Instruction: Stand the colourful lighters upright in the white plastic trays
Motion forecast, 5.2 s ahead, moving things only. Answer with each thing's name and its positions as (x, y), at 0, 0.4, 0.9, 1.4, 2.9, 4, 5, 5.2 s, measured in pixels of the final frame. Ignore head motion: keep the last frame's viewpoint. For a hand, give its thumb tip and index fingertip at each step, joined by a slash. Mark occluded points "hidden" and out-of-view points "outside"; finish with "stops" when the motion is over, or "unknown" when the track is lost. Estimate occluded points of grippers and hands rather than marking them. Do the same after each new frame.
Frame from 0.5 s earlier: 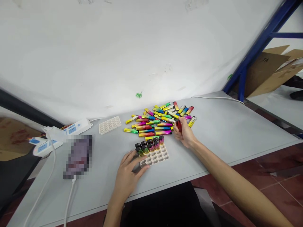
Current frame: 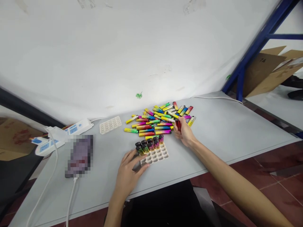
red and yellow lighter: (178, 125) (172, 132) (164, 141) stops
magenta and yellow lighter: (163, 132) (163, 132) (163, 132) (163, 132) (176, 125) (177, 128) (153, 150) (143, 154)
right hand: (178, 117)/(178, 129) (171, 130)/(172, 131) (164, 144)/(164, 140) (168, 133)/(168, 129) (175, 119)/(173, 125) (176, 121)/(178, 132) (152, 154)/(152, 147) (142, 158)/(139, 153)

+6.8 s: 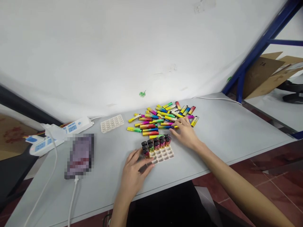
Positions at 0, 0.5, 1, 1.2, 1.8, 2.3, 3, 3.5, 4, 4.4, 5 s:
blue and yellow lighter: (166, 127) (180, 124) (181, 126) (181, 126) (182, 129) (155, 150) (152, 151) stops
magenta and yellow lighter: (167, 124) (167, 124) (167, 124) (167, 124) (167, 124) (167, 124) (167, 124) (171, 123) (180, 123) (179, 124) (181, 127)
right hand: (171, 129)/(173, 127) (180, 115)/(179, 127) (180, 118)/(180, 130) (180, 118)/(180, 130) (181, 124)/(178, 129) (157, 154)/(155, 147) (170, 127)/(172, 131) (170, 123)/(170, 123) (181, 114)/(176, 119) (181, 114)/(176, 126) (179, 119)/(181, 129)

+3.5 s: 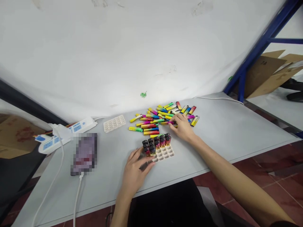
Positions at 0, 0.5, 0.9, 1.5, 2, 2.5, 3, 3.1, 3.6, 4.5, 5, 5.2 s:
magenta and yellow lighter: (172, 123) (180, 122) (180, 123) (181, 126) (181, 125) (177, 127) (162, 145) (159, 146) stops
right hand: (170, 123)/(170, 123) (181, 113)/(176, 118) (181, 114)/(176, 125) (179, 118)/(181, 129) (178, 118)/(181, 128) (179, 119)/(175, 127) (165, 145)/(164, 141) (161, 148)/(160, 144) (163, 149)/(159, 146) (180, 121)/(182, 122) (180, 114)/(176, 125) (182, 114)/(179, 127)

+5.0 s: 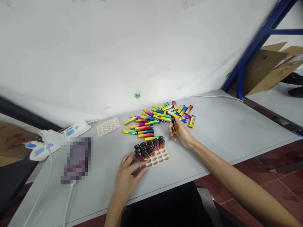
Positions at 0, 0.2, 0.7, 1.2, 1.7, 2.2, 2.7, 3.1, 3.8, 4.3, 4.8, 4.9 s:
silver and yellow lighter: (175, 126) (176, 125) (177, 126) (177, 127) (171, 137) (161, 149) (158, 149) stops
silver and yellow lighter: (192, 121) (192, 121) (192, 121) (192, 121) (192, 121) (192, 121) (192, 121) (191, 121) (177, 124) stops
right hand: (175, 116)/(170, 127) (177, 116)/(174, 129) (176, 117)/(178, 131) (176, 120)/(178, 132) (168, 134)/(169, 137) (161, 152)/(160, 148) (160, 152)/(161, 149) (185, 122)/(188, 118) (173, 120)/(173, 124) (174, 118)/(177, 129) stops

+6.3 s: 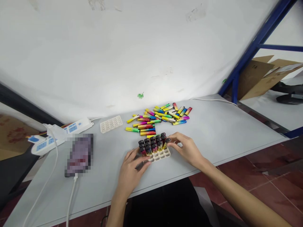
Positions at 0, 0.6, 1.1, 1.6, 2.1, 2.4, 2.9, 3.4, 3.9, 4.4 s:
blue and yellow lighter: (179, 122) (179, 122) (179, 122) (183, 124) (186, 123) (177, 119) (179, 121) (179, 122) (173, 135) (143, 157)
left hand: (147, 161)/(149, 158) (148, 162)/(149, 158) (147, 161)/(149, 158) (147, 161)/(149, 157) (147, 162)/(149, 158) (147, 162)/(149, 158) (146, 162)/(148, 158) (147, 162)/(149, 158) (146, 165)/(149, 158) (144, 166)/(149, 164)
right hand: (168, 143)/(167, 141) (168, 143)/(167, 140) (170, 139)/(171, 141) (186, 127)/(187, 122) (185, 119)/(187, 121) (177, 112)/(175, 120) (179, 116)/(180, 126) (179, 115)/(180, 126) (172, 134)/(172, 133) (148, 160)/(145, 155)

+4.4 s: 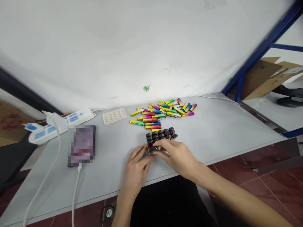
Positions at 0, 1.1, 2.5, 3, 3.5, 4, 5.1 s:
green and yellow lighter: (158, 130) (158, 130) (168, 126) (176, 123) (179, 121) (181, 120) (170, 146)
white plastic tray: (161, 147) (161, 147) (160, 153) stops
left hand: (150, 158)/(155, 157) (151, 157)/(154, 157) (150, 162)/(148, 163) stops
right hand: (156, 152)/(154, 147) (156, 152)/(159, 153) (171, 125)/(171, 124) (176, 115)/(172, 120) (178, 113)/(179, 125) (179, 113)/(182, 125) (177, 149)/(175, 140)

